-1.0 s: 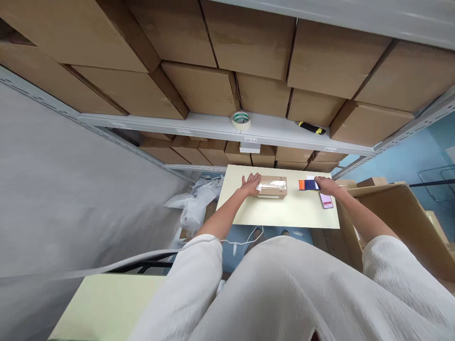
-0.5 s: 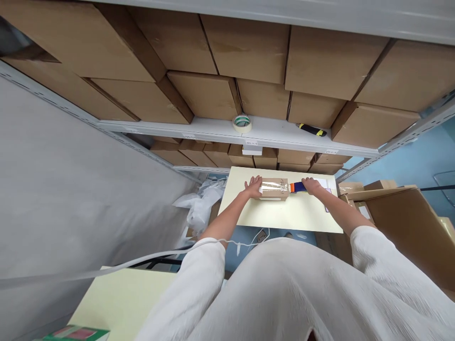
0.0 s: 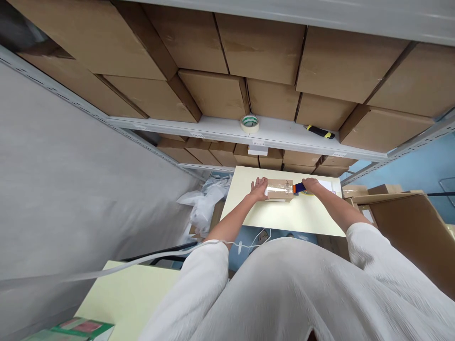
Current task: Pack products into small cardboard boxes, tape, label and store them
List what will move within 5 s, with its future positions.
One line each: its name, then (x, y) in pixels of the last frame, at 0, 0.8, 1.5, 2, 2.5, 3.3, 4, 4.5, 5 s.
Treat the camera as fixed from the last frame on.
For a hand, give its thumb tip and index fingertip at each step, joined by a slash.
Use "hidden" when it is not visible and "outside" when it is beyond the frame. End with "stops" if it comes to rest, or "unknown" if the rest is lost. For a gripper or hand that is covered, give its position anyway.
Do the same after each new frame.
orange and blue tape dispenser: (301, 188) (308, 175) (287, 134) (290, 130) stops
left hand: (268, 200)/(269, 178) (268, 200)/(269, 178) (269, 201)/(270, 179) (269, 201)/(270, 179) (286, 201)/(289, 184) (319, 202)/(320, 195) (318, 202)/(318, 197) (320, 197)/(320, 194) (331, 186)/(332, 182)
right hand: (307, 193)/(304, 186) (314, 178)/(313, 179) (293, 138)/(294, 129) (299, 160)/(299, 151) (314, 203)/(311, 199) (338, 191)/(336, 190) (330, 187)/(332, 184) (335, 184)/(334, 184) (335, 185)/(334, 181)

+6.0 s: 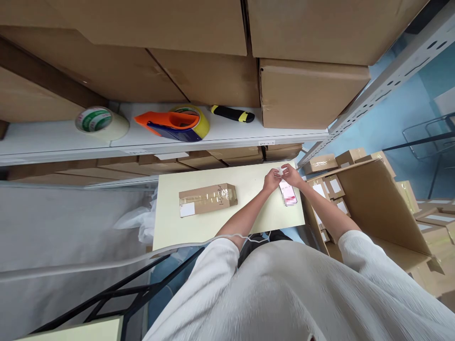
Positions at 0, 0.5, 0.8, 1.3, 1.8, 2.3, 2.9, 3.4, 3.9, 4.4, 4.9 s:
white adhesive label: (282, 173) (282, 172) (281, 172) (282, 172) (280, 175) (265, 171) (260, 175) (245, 185) (204, 202) (199, 204) (203, 203)
left hand: (281, 179)/(280, 173) (279, 179)/(280, 173) (279, 179)/(280, 173) (279, 179)/(279, 174) (273, 178)/(274, 177) (252, 178)/(258, 173) (256, 177)/(258, 170) (234, 188)/(233, 175) (183, 197)/(192, 196) (186, 210)/(180, 202) (189, 210)/(188, 201)
right hand: (283, 177)/(281, 169) (283, 177)/(281, 168) (283, 177)/(281, 168) (283, 176)/(282, 170) (292, 176)/(285, 174) (296, 178)/(291, 173) (289, 181)/(285, 177) (253, 186)/(255, 183) (214, 199)/(221, 194) (215, 202)/(216, 194) (219, 201)/(219, 191)

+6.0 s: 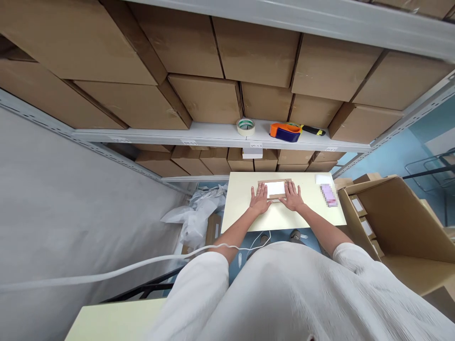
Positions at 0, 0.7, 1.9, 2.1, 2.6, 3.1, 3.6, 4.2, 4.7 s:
small taped cardboard box: (275, 189) (276, 193) (351, 214) (385, 225) (398, 232) (379, 233) (361, 234) (347, 234) (348, 233)
white adhesive label: (275, 189) (276, 192) (355, 214) (390, 224) (401, 231) (380, 232) (361, 233) (346, 233) (348, 232)
left hand: (271, 200)/(268, 184) (266, 204)/(271, 182) (335, 216)/(351, 202) (366, 223)/(383, 210) (381, 222)/(391, 219) (366, 223)/(373, 222) (353, 226)/(356, 225) (348, 224)/(349, 225) (346, 224)/(347, 225)
right hand: (279, 197)/(285, 183) (284, 204)/(282, 184) (357, 230)/(363, 209) (390, 242)/(401, 223) (403, 251)/(414, 237) (385, 249)/(392, 238) (364, 248)/(370, 240) (349, 249)/(348, 240) unknown

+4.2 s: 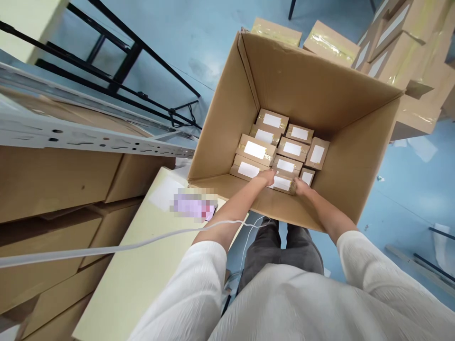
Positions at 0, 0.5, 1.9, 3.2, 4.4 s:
small taped cardboard box: (283, 184) (282, 185) (282, 185) (311, 234) hidden
white adhesive label: (282, 183) (281, 184) (282, 185) (310, 233) hidden
left hand: (270, 183)/(276, 176) (272, 181)/(276, 175) (275, 178)/(278, 173) (254, 251)/(257, 232) outside

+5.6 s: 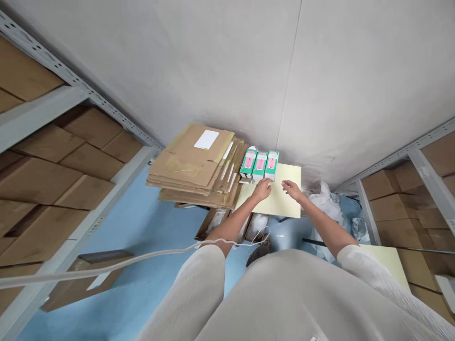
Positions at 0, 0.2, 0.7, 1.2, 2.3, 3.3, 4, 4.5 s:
green and pink product box: (272, 164) (272, 164) (272, 165) (275, 167) (367, 244) (388, 314) (399, 314) (400, 316)
left hand: (268, 186)/(274, 182) (266, 180)/(271, 175) (266, 178)/(270, 173) (273, 180)/(275, 168) (352, 254)/(367, 250) (374, 311)/(385, 311) (395, 318)/(406, 309) (398, 315)/(412, 308)
right hand: (281, 183)/(281, 183) (276, 174)/(277, 173) (272, 173)/(275, 170) (274, 174)/(274, 172) (362, 255)/(362, 253) (384, 325)/(385, 321) outside/(414, 334) (429, 340)/(421, 332)

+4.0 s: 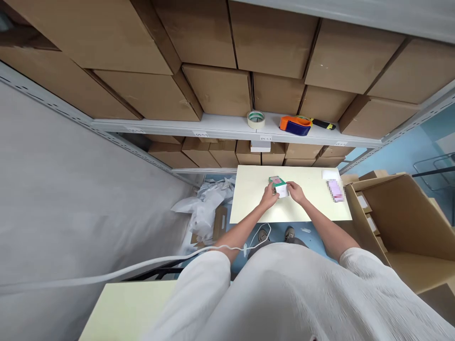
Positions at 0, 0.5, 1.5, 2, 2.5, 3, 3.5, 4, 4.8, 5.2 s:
right hand: (288, 186)/(285, 184) (285, 182)/(283, 181) (282, 184)/(280, 176) (281, 186)/(281, 176) (287, 184)/(283, 175) (287, 184)/(282, 180) (282, 186)/(280, 182) (278, 185)/(278, 183) (275, 185)/(277, 180) (279, 177)/(280, 171)

